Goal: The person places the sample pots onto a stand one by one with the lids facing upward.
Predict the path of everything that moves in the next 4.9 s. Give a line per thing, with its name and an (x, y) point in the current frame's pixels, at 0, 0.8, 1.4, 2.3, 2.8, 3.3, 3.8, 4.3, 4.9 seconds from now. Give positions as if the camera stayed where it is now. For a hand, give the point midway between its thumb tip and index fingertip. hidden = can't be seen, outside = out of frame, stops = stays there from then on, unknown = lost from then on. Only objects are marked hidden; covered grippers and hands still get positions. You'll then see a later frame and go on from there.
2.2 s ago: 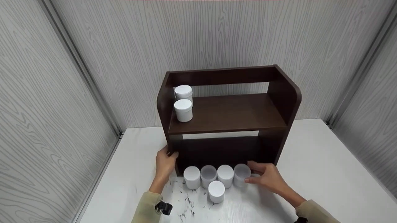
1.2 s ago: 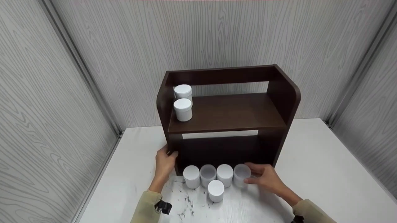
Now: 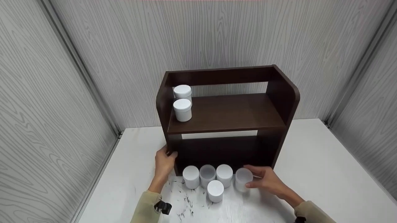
translucent plastic sample pot: (244, 180) (243, 180) (244, 178) (242, 169) (239, 160) (234, 141) (226, 123) (222, 113) (215, 104)
right hand: (243, 172) (242, 173) (243, 170) (240, 162) (237, 151) (232, 133) (225, 114) (220, 103) (212, 93)

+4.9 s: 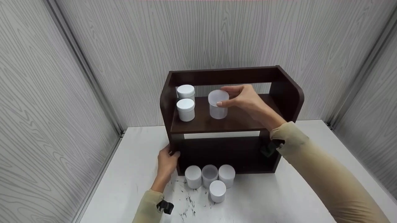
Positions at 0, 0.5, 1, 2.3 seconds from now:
translucent plastic sample pot: (218, 104) (213, 99) (210, 98) (206, 96)
right hand: (216, 94) (211, 88) (207, 87) (203, 86)

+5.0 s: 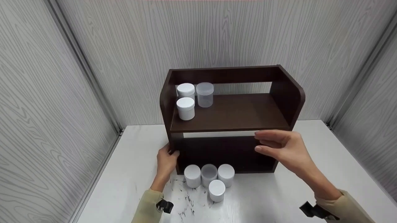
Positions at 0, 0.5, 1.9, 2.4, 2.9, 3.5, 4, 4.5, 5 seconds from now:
white lidded sample pot: (226, 175) (226, 175) (226, 175) (226, 175) (226, 175) (228, 177) (231, 178) (233, 180) (236, 180)
right hand: (253, 139) (258, 159) (233, 166) (228, 165) (225, 167) (226, 169) (228, 171) (231, 172) (233, 173)

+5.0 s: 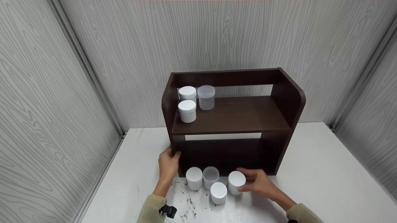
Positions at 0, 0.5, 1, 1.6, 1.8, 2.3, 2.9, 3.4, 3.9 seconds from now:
white lidded sample pot: (237, 183) (237, 182) (238, 182) (238, 181) (239, 179) (241, 174) (241, 166) (239, 155) (234, 137)
right hand: (235, 175) (235, 176) (236, 175) (236, 173) (237, 171) (238, 166) (239, 158) (237, 146) (233, 127)

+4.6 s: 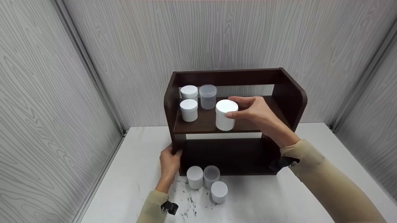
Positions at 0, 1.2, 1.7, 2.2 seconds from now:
white lidded sample pot: (226, 115) (212, 108) stops
right hand: (225, 104) (210, 97) (207, 97) (206, 97)

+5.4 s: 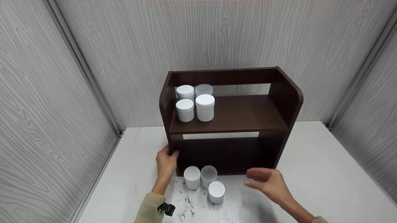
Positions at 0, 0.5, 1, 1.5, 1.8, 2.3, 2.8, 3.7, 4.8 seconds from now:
small white lidded sample pot: (216, 192) (216, 192) (216, 192) (216, 192) (216, 192) (219, 192) (226, 193) (228, 193) (235, 188)
right hand: (243, 174) (232, 183) (222, 185) (216, 186) (214, 186) (217, 186) (225, 186) (226, 186) (234, 182)

